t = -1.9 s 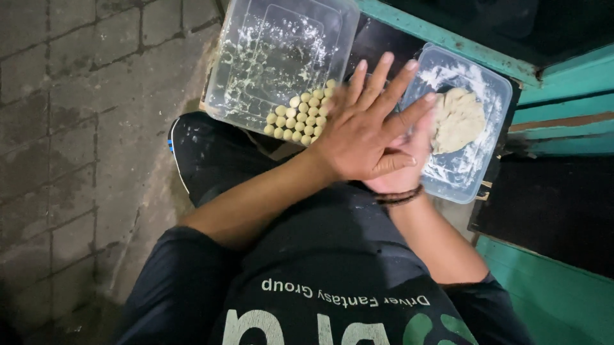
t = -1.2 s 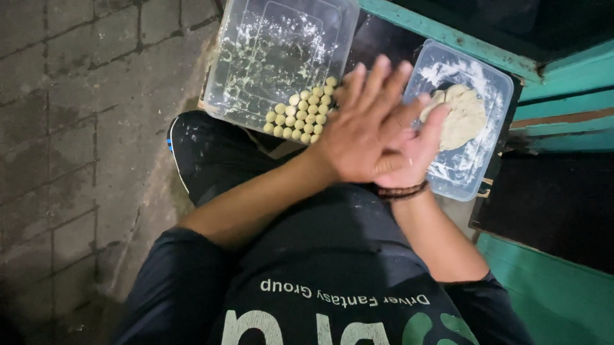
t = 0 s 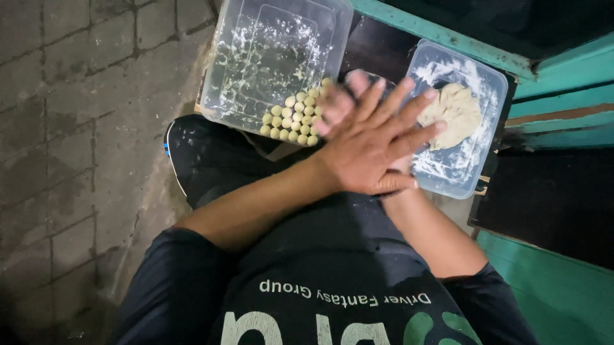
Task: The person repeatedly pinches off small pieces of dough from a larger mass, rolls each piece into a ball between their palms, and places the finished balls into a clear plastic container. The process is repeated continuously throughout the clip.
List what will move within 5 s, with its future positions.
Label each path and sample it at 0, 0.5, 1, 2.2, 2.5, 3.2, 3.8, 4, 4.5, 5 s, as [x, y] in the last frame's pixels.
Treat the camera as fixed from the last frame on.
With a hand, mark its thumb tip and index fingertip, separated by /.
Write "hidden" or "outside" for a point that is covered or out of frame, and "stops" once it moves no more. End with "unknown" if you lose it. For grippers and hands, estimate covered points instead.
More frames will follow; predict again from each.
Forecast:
small dough piece: hidden hidden hidden hidden hidden hidden hidden hidden [460, 129] [444, 99]
left hand: [416, 191]/[443, 123] [408, 158]/[415, 90] [385, 140]/[378, 71] [261, 127]/[259, 120] [261, 128]/[260, 123] [257, 135]/[257, 121] [255, 131]/[254, 123] [244, 133]/[239, 122] [220, 136]/[216, 125] [219, 132]/[217, 124]
right hand: [420, 112]/[361, 74] [427, 105]/[369, 71] [364, 113]/[348, 84] [423, 122]/[403, 115] [457, 132]/[453, 129] [435, 132]/[449, 141] [437, 141]/[450, 140] [437, 141]/[445, 139] [466, 136]/[464, 133] [433, 109]/[431, 98]

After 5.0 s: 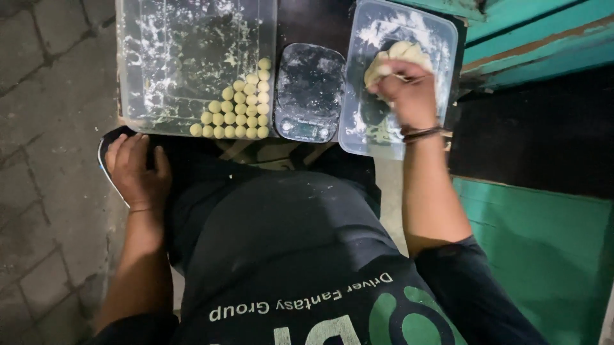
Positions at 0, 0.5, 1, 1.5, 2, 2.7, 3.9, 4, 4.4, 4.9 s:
small dough piece: [384, 70] [312, 86] [315, 80] [315, 80] [315, 80] [315, 80] [315, 80] [315, 80] [314, 79] [315, 75]
left hand: [154, 147]/[148, 139] [152, 147]/[147, 139] [156, 146]/[149, 138] [156, 148]/[151, 140] [156, 148]/[152, 140] [158, 147]/[152, 138] [156, 147]/[151, 139] [156, 147]/[151, 139] [156, 147]/[151, 139] [170, 132]/[162, 124]
right hand: [378, 79]/[374, 67] [319, 89]/[311, 90] [322, 152]/[315, 149] [336, 141]/[326, 143] [400, 103]/[405, 107] [399, 85]/[399, 80] [348, 72]/[339, 69] [345, 73]/[338, 69] [326, 77]/[315, 65] [313, 75]/[318, 65]

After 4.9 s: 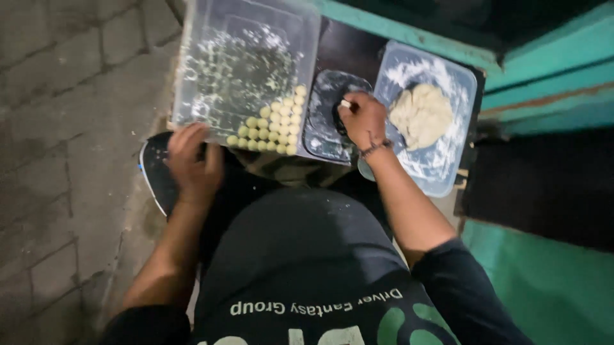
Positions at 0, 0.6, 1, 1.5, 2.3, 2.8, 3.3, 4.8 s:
small dough piece: [345, 103] [294, 125] hidden hidden hidden hidden hidden hidden
left hand: [212, 138]/[208, 131] [285, 81]/[293, 62] [382, 161]/[390, 107] [398, 229]/[436, 162] [386, 171]/[395, 99] [391, 204]/[419, 132] [377, 177]/[380, 107] [381, 187]/[392, 114]
right hand: [342, 104]/[347, 97] [318, 131]/[300, 125] [406, 105]/[354, 104] [372, 96]/[317, 77] [397, 118]/[324, 92] [385, 182]/[348, 113] [407, 106]/[335, 72] [394, 107]/[324, 81]

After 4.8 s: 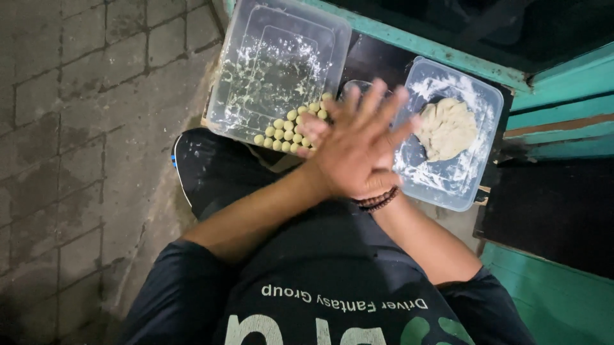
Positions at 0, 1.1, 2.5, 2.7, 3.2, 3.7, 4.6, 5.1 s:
left hand: [399, 186]/[415, 117] [391, 159]/[395, 95] [376, 150]/[370, 81] [373, 140]/[355, 110] [269, 124]/[265, 109] [253, 141]/[250, 131] [252, 145]/[246, 133] [247, 148]/[238, 131]
right hand: [417, 111]/[353, 83] [401, 110]/[335, 88] [388, 110]/[348, 79] [355, 116]/[337, 85] [380, 103]/[356, 91] [417, 127]/[404, 123] [424, 156]/[440, 163] [438, 156]/[444, 159]

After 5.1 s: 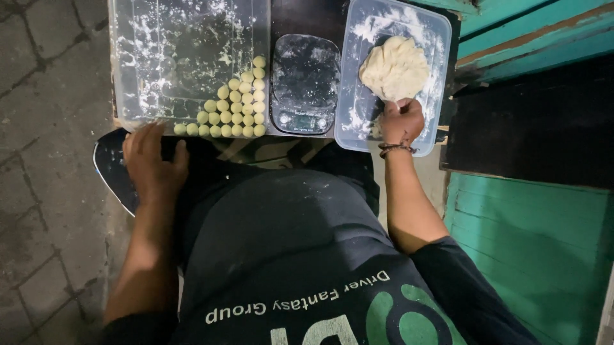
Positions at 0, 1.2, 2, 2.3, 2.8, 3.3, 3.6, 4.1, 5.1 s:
left hand: [182, 142]/[163, 126] [149, 154]/[137, 145] stops
right hand: [393, 105]/[399, 107] [308, 82]/[304, 75] [380, 89]/[390, 90] [377, 87]/[388, 97] [394, 68]/[388, 63] [313, 76]/[309, 77] [311, 81]/[307, 73] [321, 85]/[311, 75] [323, 86]/[320, 80]

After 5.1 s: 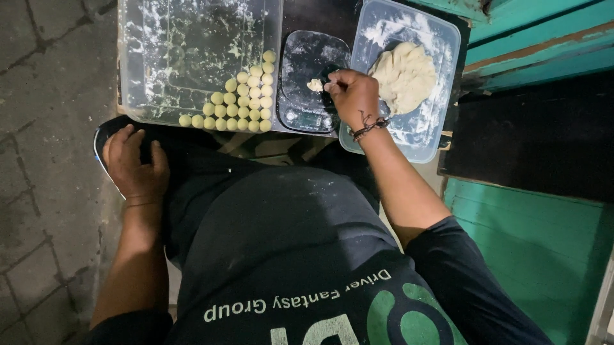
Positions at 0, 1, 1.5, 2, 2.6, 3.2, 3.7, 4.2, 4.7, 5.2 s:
left hand: [152, 143]/[142, 132] [253, 62]/[276, 58] [363, 135]/[363, 68] [377, 212]/[408, 136] [363, 193]/[369, 114] [357, 155]/[349, 77] [369, 193]/[387, 114] [358, 173]/[362, 94] [365, 186]/[385, 104] [357, 161]/[348, 83]
right hand: [332, 85]/[328, 79] [273, 115]/[267, 114] [384, 100]/[305, 58] [389, 92]/[319, 35] [407, 72]/[319, 42] [390, 93]/[301, 79] [407, 91]/[330, 58] [400, 93]/[331, 70] [343, 125]/[293, 66] [382, 76]/[295, 58]

